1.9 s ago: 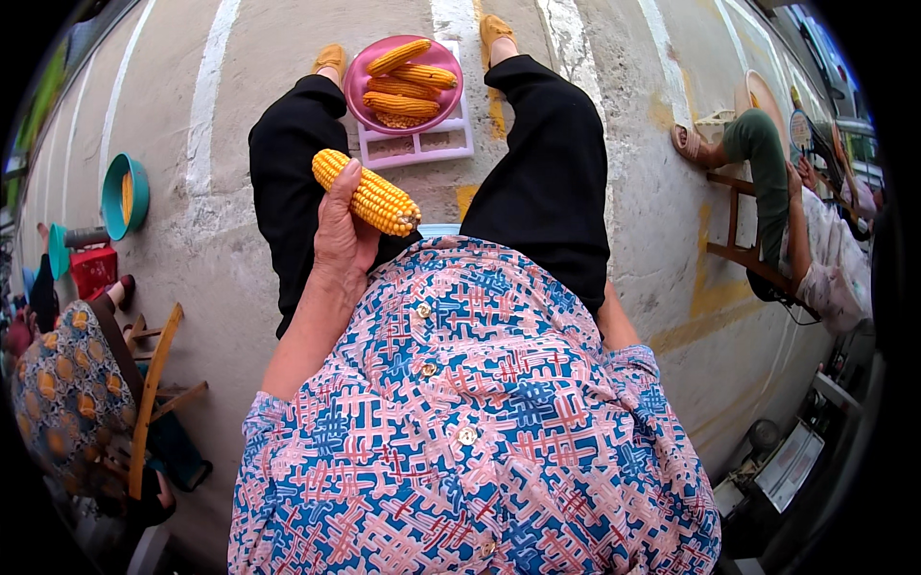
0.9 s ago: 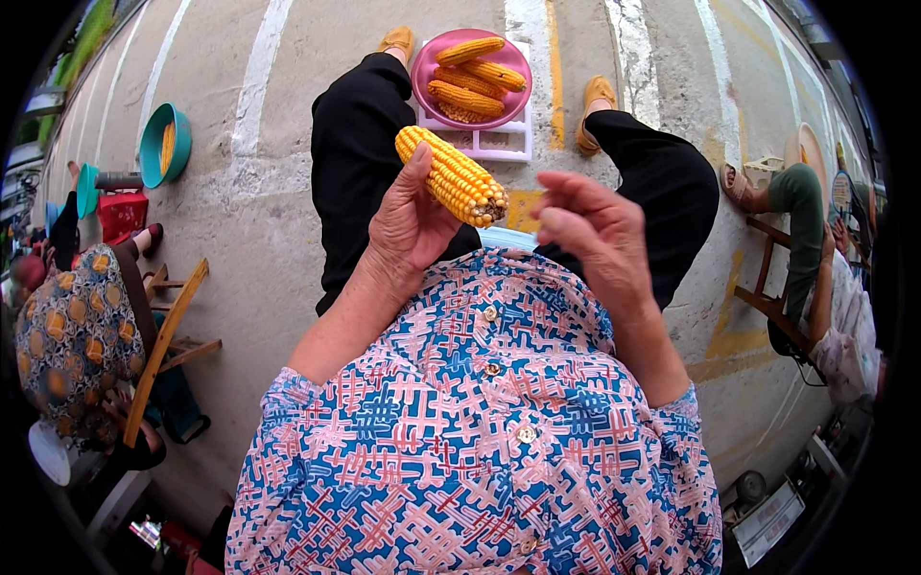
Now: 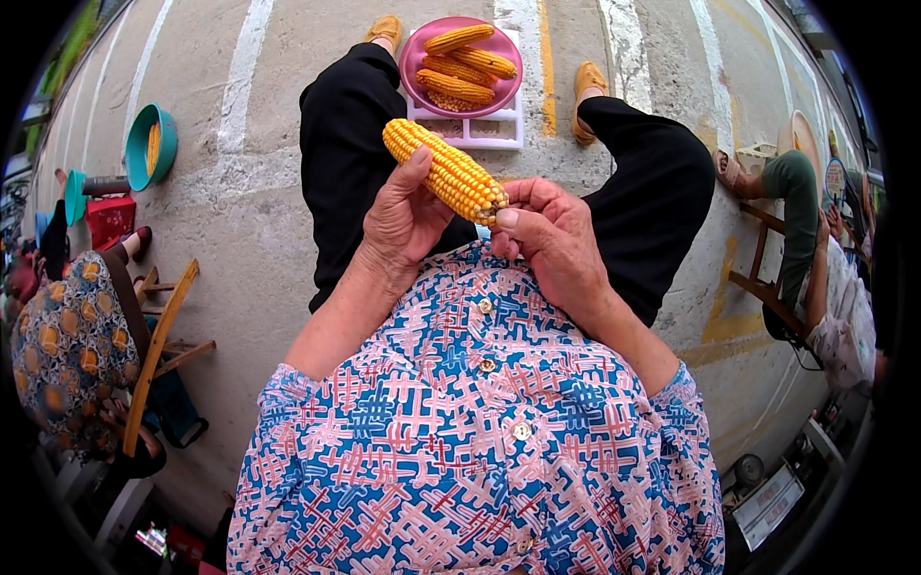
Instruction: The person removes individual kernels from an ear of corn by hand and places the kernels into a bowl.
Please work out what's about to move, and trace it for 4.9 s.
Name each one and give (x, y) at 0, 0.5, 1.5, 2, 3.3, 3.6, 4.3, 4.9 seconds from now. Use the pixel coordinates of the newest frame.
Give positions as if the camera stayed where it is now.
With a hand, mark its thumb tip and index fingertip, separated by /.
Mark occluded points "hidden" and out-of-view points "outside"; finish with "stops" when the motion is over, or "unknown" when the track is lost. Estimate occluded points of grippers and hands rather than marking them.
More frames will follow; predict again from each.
yellow ear of corn: (445, 172) (441, 173) (429, 175) stops
left hand: (418, 149)/(438, 138) (405, 151)/(442, 134) (406, 171)/(438, 129) (398, 170)/(431, 130) (404, 169)/(431, 130) (402, 167)/(430, 130) (402, 164)/(427, 130) (412, 175)/(433, 129)
right hand: (503, 211)/(491, 196) (510, 215)/(499, 204) (502, 214)/(492, 212) (561, 174)/(558, 167) (490, 217)/(489, 225) (505, 206)/(505, 212) (487, 214)/(485, 222) (560, 181)/(568, 190)

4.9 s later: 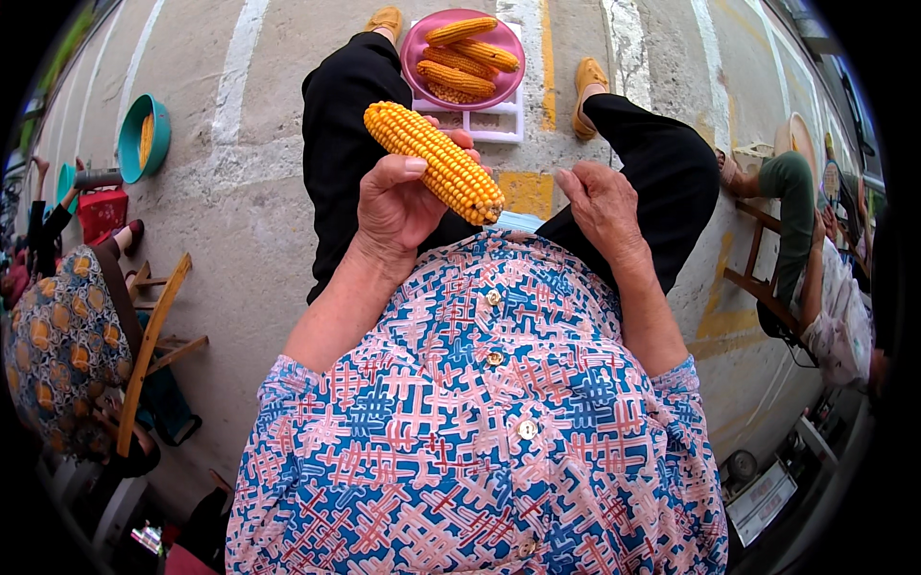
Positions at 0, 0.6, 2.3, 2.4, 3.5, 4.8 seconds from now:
yellow ear of corn: (433, 161) (435, 159) (455, 156) (455, 156) (463, 163) (474, 162)
left hand: (419, 166)/(440, 120) (422, 153)/(438, 122) (462, 143)/(456, 132) (464, 144)/(456, 132) (486, 158)/(458, 138) (448, 133)/(458, 113)
right hand: (565, 175)/(572, 185) (517, 202)/(511, 164) (510, 205)/(497, 189) (510, 205)/(497, 190) (521, 217)/(497, 218) (519, 174)/(493, 197)

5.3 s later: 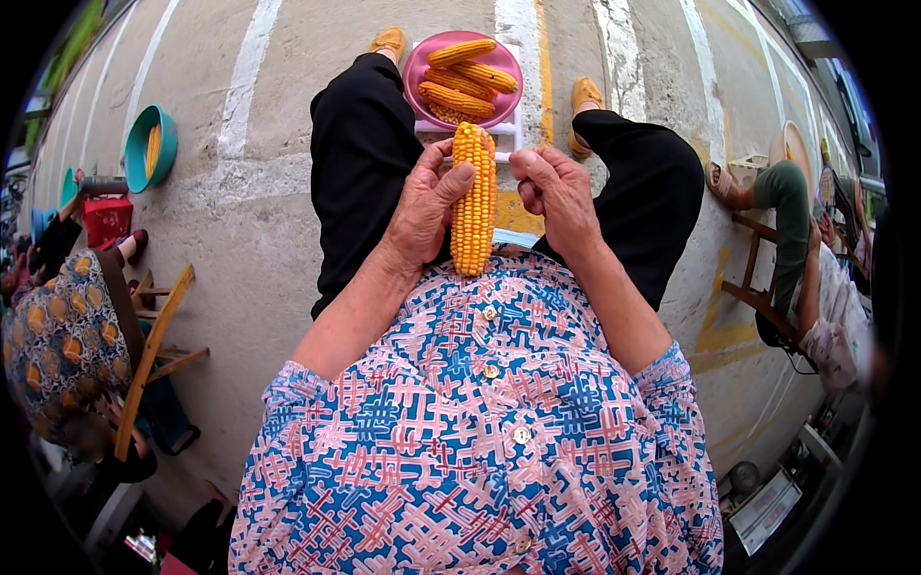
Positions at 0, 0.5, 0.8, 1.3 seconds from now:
right hand: (523, 154)/(512, 164) (503, 160)/(497, 172) (507, 161)/(500, 175) (526, 162)/(523, 171)

